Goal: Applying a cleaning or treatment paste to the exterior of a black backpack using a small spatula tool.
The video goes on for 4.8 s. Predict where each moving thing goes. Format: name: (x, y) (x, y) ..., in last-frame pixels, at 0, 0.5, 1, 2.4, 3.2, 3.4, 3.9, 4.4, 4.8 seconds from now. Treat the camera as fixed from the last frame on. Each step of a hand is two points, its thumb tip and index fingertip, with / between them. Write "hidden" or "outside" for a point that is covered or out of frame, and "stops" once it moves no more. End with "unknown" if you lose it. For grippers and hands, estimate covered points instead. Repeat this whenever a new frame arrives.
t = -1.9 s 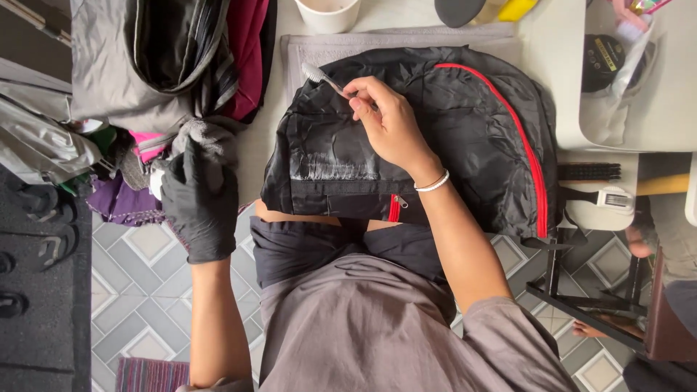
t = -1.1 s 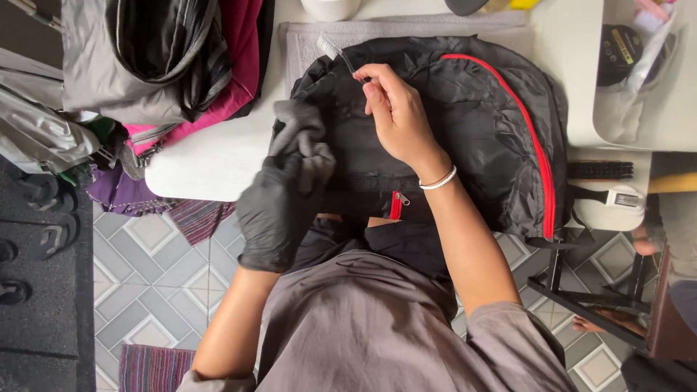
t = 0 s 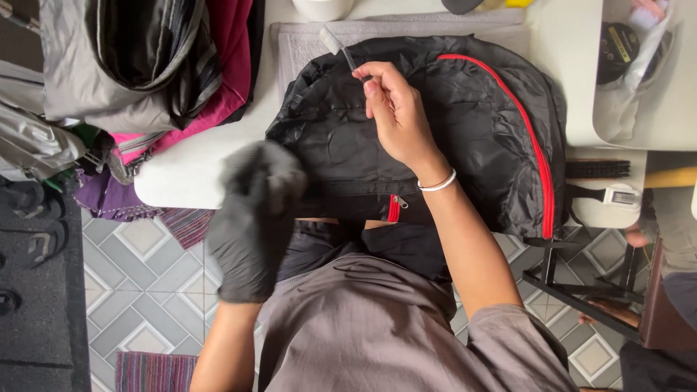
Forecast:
white-bristled toothbrush: (348, 58) (354, 48) (393, 20) outside (372, 38) (391, 121) (383, 137) (392, 133) (399, 131)
gray terry cloth: (265, 174) (194, 158) (183, 170) stops
left hand: (283, 182)/(267, 188) (223, 205)/(202, 162) (350, 158)/(363, 107) (341, 135)/(348, 92) (356, 141)/(353, 95) (367, 163)/(357, 90) (379, 163)/(362, 78) (375, 161)/(359, 82) (382, 164)/(363, 76)
right hand: (370, 84)/(357, 77) (372, 81)/(359, 72) (405, 59)/(395, 42) outside (396, 54)/(381, 50) (416, 142)/(399, 127) (405, 154)/(389, 139) (404, 158)/(389, 147) (409, 160)/(394, 149)

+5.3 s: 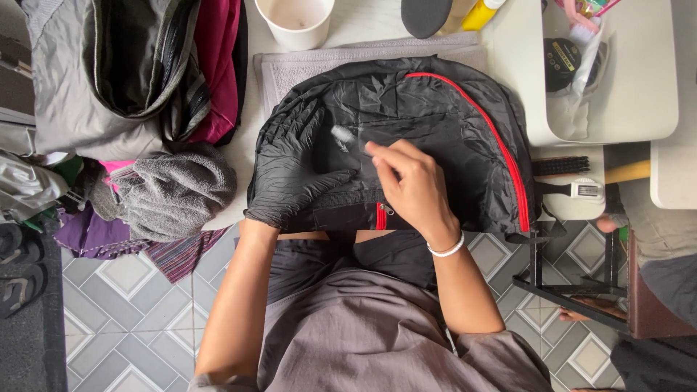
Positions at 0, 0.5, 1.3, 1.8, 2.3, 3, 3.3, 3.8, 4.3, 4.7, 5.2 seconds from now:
white-bristled toothbrush: (360, 144) (349, 142) (379, 148) (378, 164) (377, 168) (367, 148) (365, 145) (345, 139) (343, 152) (369, 171) (388, 175)
left hand: (361, 172)/(329, 93) (365, 173)/(330, 88) (371, 166)/(329, 84) (334, 158)/(327, 99) (324, 157)/(325, 107) (295, 156)/(300, 119) (305, 146)/(315, 101) (297, 144)/(311, 101) (304, 143)/(315, 96) (316, 144)/(328, 100) (306, 161)/(310, 131)
right hand: (376, 162)/(361, 150) (368, 159)/(351, 147) (396, 169)/(382, 157) (399, 182)/(386, 171) (399, 182)/(385, 169) (386, 168)/(369, 154) (384, 165)/(370, 152) (361, 159)/(344, 147) (371, 162)/(354, 150) (393, 182)/(377, 170) (402, 197)/(388, 185)

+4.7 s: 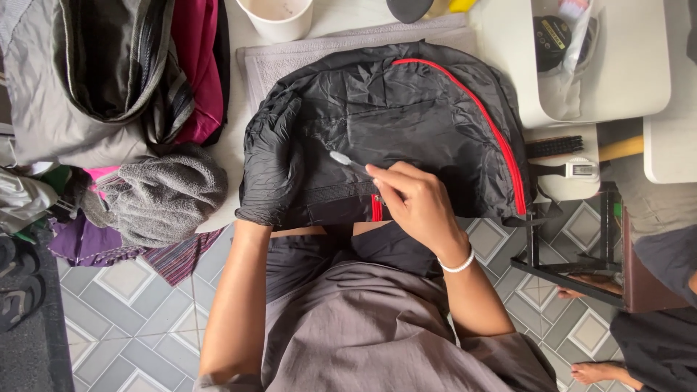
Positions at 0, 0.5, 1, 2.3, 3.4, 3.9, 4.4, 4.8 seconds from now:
white-bristled toothbrush: (358, 166) (378, 168) (374, 184) (351, 112) (357, 111) (353, 109) (354, 108) (359, 105)
gray fabric bag with straps: (100, 78) (100, 78) (100, 78) (100, 78) (95, 54) (97, 60) (113, 57) (119, 55)
left hand: (304, 140)/(312, 95) (295, 158)/(297, 127) (288, 163)/(288, 132) (222, 192)/(187, 190) (74, 36)/outside (11, 46)/outside (80, 60)/(48, 59) (99, 54)/(36, 31)
right hand: (384, 175)/(367, 164) (394, 189)/(378, 178) (394, 200)/(378, 190) (369, 132)/(360, 119) (373, 130)/(366, 118) (369, 127)/(362, 115) stops

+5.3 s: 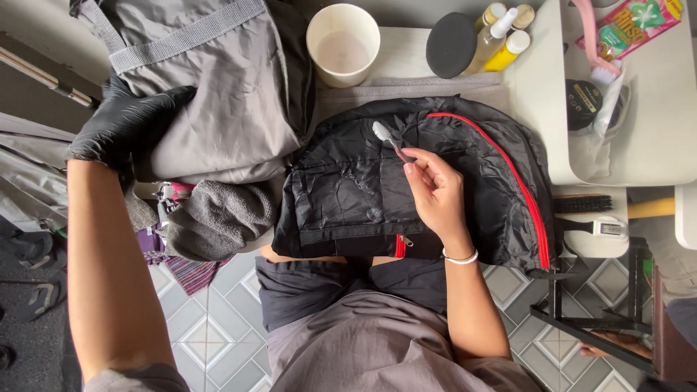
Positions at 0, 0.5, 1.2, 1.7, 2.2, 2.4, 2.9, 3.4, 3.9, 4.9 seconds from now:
white-bristled toothbrush: (396, 148) (402, 147) (409, 149) (413, 151) (433, 138) (441, 134) (401, 44) (377, 45) (377, 42) (404, 185)
gray fabric bag with straps: (207, 89) (197, 78) (199, 89) stops
white paper cup: (343, 45) (343, 45) (343, 45) (358, 46) (374, 47) stops
left hand: (190, 83)/(144, 54) (91, 70)/(137, 51) (202, 5)/outside unknown
right hand: (408, 165)/(403, 155) (414, 166)/(409, 155) (420, 166)/(416, 157) (425, 170)/(420, 160) (441, 162)/(440, 146) (447, 158)/(445, 143) (419, 50)/(413, 50) (398, 39)/(399, 56) (410, 35)/(414, 49) (426, 198)/(415, 187)

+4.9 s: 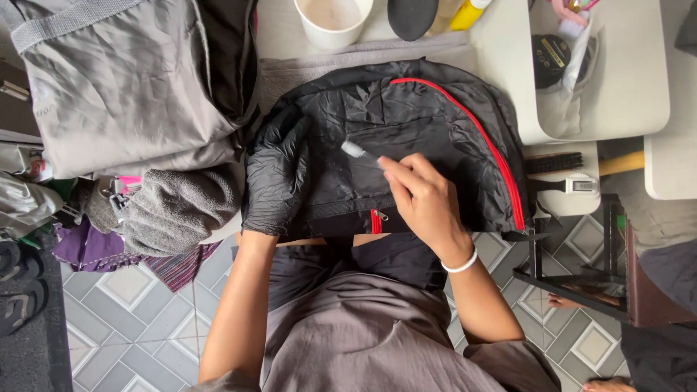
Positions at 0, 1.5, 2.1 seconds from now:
white-bristled toothbrush: (371, 159) (368, 172) (370, 179)
left hand: (316, 154)/(314, 118) (347, 189)/(320, 113) (324, 160)/(316, 114)
right hand: (395, 170)/(383, 160) (390, 184)/(378, 184) (394, 185)/(386, 189)

